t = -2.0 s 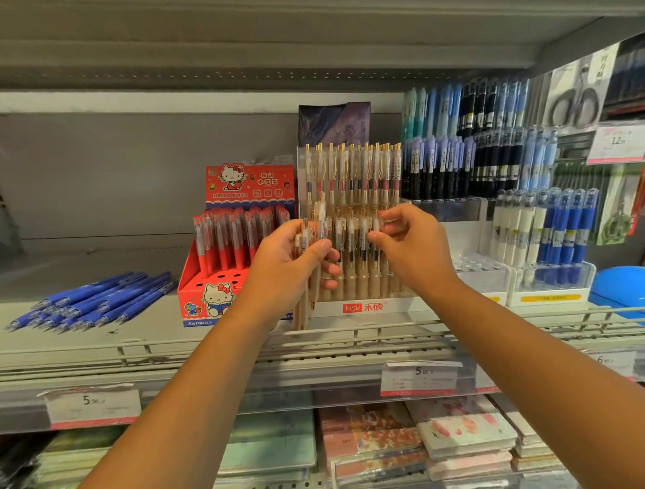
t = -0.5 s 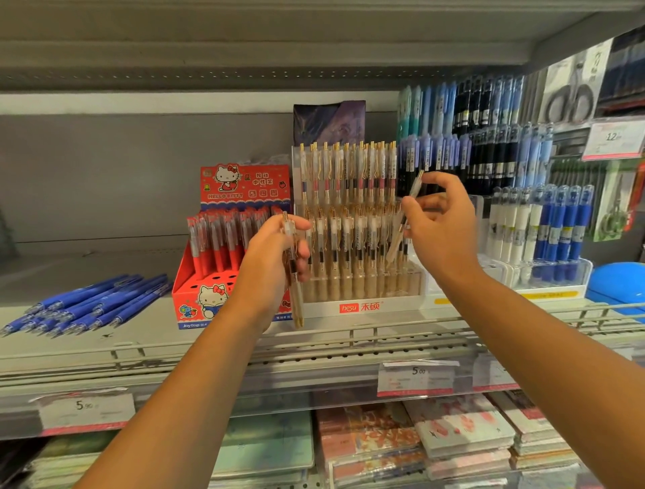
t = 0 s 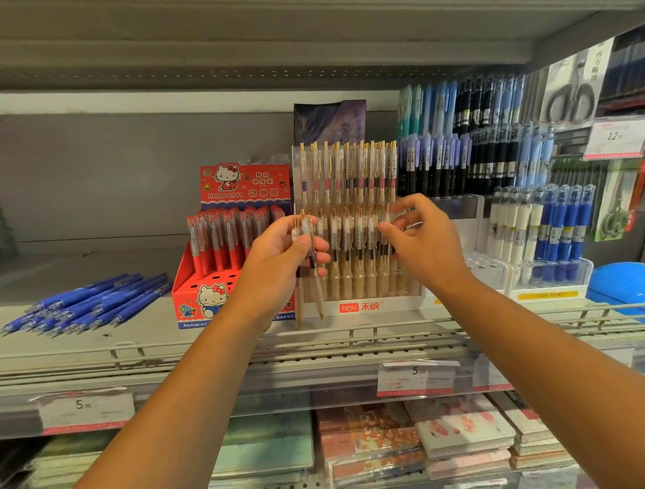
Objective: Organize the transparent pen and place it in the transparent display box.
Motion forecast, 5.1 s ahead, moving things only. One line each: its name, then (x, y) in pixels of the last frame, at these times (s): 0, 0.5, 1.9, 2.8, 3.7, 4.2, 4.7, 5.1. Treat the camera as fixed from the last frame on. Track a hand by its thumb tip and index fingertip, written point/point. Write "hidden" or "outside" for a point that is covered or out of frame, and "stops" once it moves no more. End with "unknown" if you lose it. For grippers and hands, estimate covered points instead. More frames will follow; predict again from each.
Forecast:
transparent pen with gold trim: (313, 267) (324, 270) (408, 219) (405, 248) hidden hidden hidden hidden
transparent pen with gold trim: (298, 276) (304, 276) (296, 276) (319, 271) (391, 229) (430, 215) (415, 236) (412, 245)
left hand: (305, 235)/(321, 221) (315, 242)/(324, 224) (303, 240)/(317, 228) (312, 240)/(324, 217) (391, 207)/(392, 184) (411, 219)/(405, 175) (399, 256)/(396, 194) (398, 256)/(394, 199)
right hand: (381, 220)/(390, 209) (391, 211)/(391, 216) (411, 194)/(428, 171) (390, 228)/(403, 217) (387, 236)/(392, 198) (424, 207)/(439, 171) (408, 228)/(415, 194) (405, 245)/(413, 216)

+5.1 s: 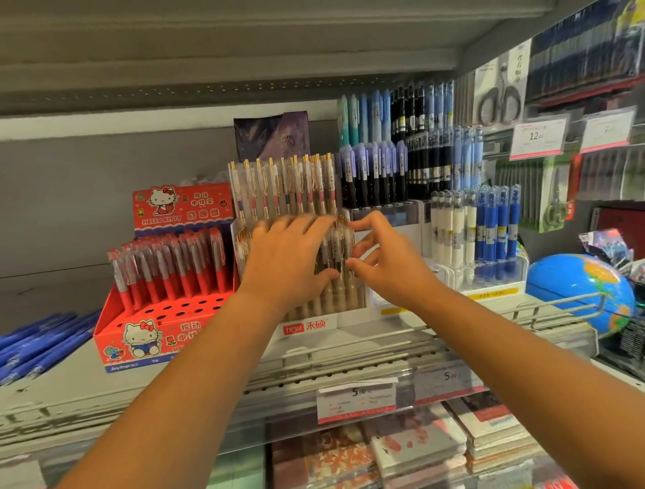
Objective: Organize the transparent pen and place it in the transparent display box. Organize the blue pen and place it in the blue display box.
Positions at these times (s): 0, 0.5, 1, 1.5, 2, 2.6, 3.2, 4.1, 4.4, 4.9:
bunch of blue pens: (24, 338) (24, 338) (24, 338) (24, 338) outside outside (2, 354) outside outside outside
pile of blue pens: (50, 348) (50, 348) (50, 348) (50, 348) (40, 354) (64, 353) (80, 351) (38, 354) (45, 352) (45, 352)
left hand: (339, 271)/(330, 213) (298, 254)/(293, 209) (40, 344)/(40, 313) outside (22, 336)/(3, 343) (14, 344)/outside (15, 351)/(40, 334) (3, 344)/(2, 329) (7, 315)/(17, 302) outside
right hand: (345, 259)/(349, 230) (360, 242)/(362, 210) (136, 330)/(132, 302) outside (26, 331)/(9, 336) (22, 344)/(33, 337) (36, 345)/(58, 344) (17, 326)/(8, 325) (10, 309)/outside (24, 260)/(16, 252)

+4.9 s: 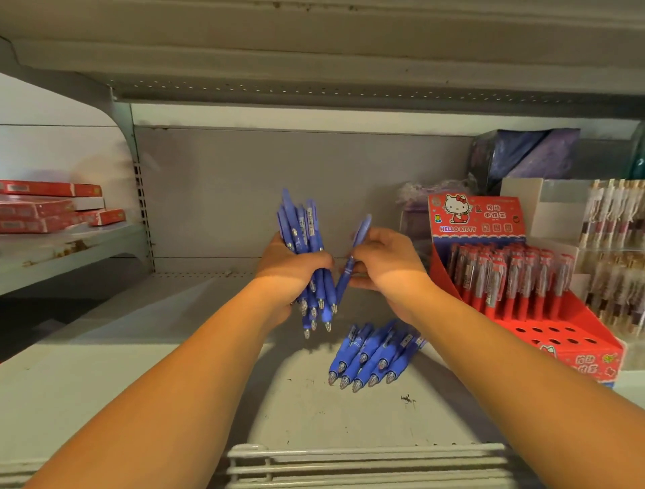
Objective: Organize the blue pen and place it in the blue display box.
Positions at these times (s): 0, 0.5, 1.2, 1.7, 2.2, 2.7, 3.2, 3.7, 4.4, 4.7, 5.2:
bunch of blue pens: (307, 262) (419, 246) outside outside (644, 267) outside outside outside outside outside outside
blue pen: (352, 260) (532, 273) hidden outside outside outside outside outside stops
left hand: (330, 262)/(319, 251) (471, 248)/(452, 233) outside outside outside outside outside outside outside outside outside
right hand: (354, 254)/(346, 244) (508, 231)/(495, 227) outside outside outside outside outside outside outside outside outside

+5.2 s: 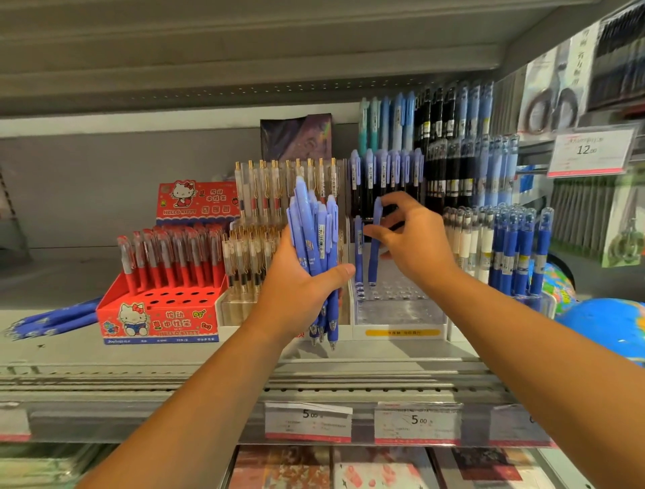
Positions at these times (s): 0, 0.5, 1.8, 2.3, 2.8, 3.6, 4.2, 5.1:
blue pen: (375, 243) (372, 257) hidden (370, 265) stops
blue pen: hidden hidden (366, 256) (393, 229) (383, 256) hidden hidden (384, 264)
blue pen: hidden hidden hidden hidden hidden hidden (339, 293) (401, 232)
left hand: (348, 263)/(327, 224) (350, 265)/(332, 229) (345, 255)/(336, 239) (344, 256)/(334, 238) (342, 255)/(333, 238) (347, 256)/(336, 228) (349, 258)/(339, 232) (337, 255)/(329, 237)
right hand: (366, 225)/(376, 198) (366, 233)/(378, 227) (370, 215)/(364, 197) (398, 203)/(394, 182) (388, 230)/(378, 218) (335, 243)/(334, 219) (349, 251)/(351, 238) (405, 191)/(408, 178)

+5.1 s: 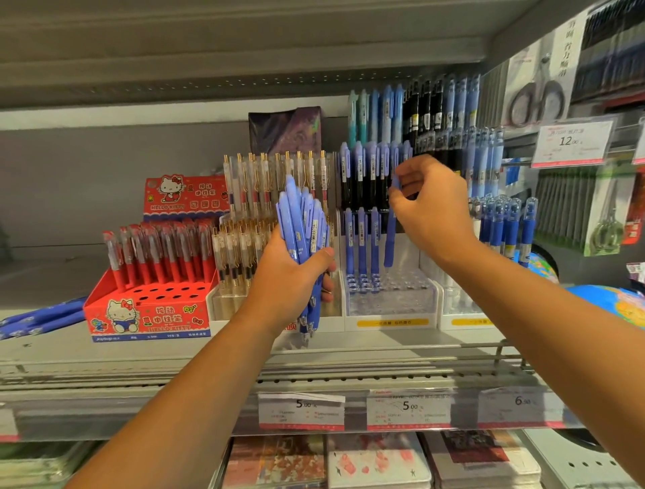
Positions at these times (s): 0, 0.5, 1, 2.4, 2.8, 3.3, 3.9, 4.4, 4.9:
blue pen: (391, 224) (386, 248) stops
blue pen: hidden hidden hidden hidden hidden (322, 261) (332, 264) (380, 230) (411, 213)
left hand: (328, 247)/(319, 229) (332, 248)/(325, 229) (333, 252)/(326, 218) (331, 254)/(330, 227) (334, 257)/(328, 223) (334, 255)/(331, 226) (339, 253)/(331, 213) (335, 252)/(326, 211) (338, 254)/(331, 217)
right hand: (395, 183)/(397, 170) (388, 218)/(387, 206) (336, 221)/(337, 216) (399, 208)/(399, 198) (414, 212)/(403, 197) (400, 221)/(389, 205) (344, 236)/(339, 222) (390, 192)/(396, 169) (422, 202)/(406, 166)

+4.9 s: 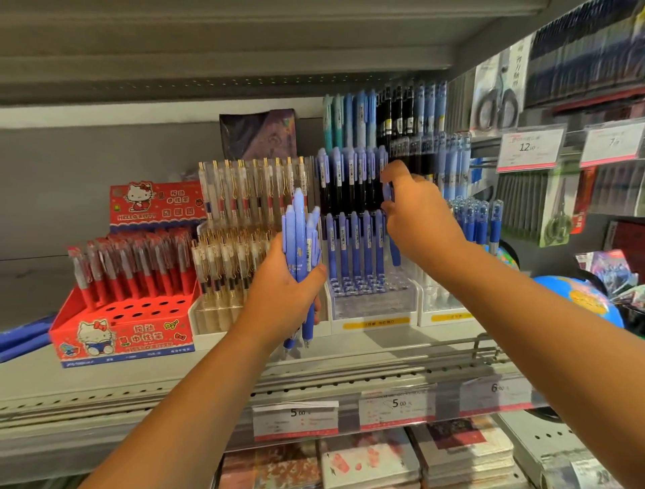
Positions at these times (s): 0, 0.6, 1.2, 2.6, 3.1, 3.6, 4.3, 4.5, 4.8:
bunch of blue pens: (300, 268) (304, 271) (287, 260) stops
blue pen: (390, 217) (392, 247) hidden hidden hidden hidden hidden (389, 258) hidden
blue pen: hidden hidden (304, 281) (336, 246) (333, 252) stops
blue pen: hidden hidden hidden (298, 250) (301, 247) (307, 251) (338, 232) (354, 223) (354, 234)
left hand: (324, 261)/(316, 227) (325, 265)/(316, 230) (318, 249)/(298, 212) (307, 254)/(297, 226) (306, 251)/(296, 222) (311, 255)/(304, 225) (309, 250)/(304, 234) (309, 250)/(304, 234) (310, 254)/(306, 238)
right hand: (400, 206)/(384, 172) (412, 222)/(394, 200) (316, 244)/(309, 244) (340, 210)/(336, 199) (332, 224)/(328, 214) (318, 224)/(315, 215) (355, 191)/(357, 182) (361, 181)/(372, 170) (349, 201)/(364, 188)

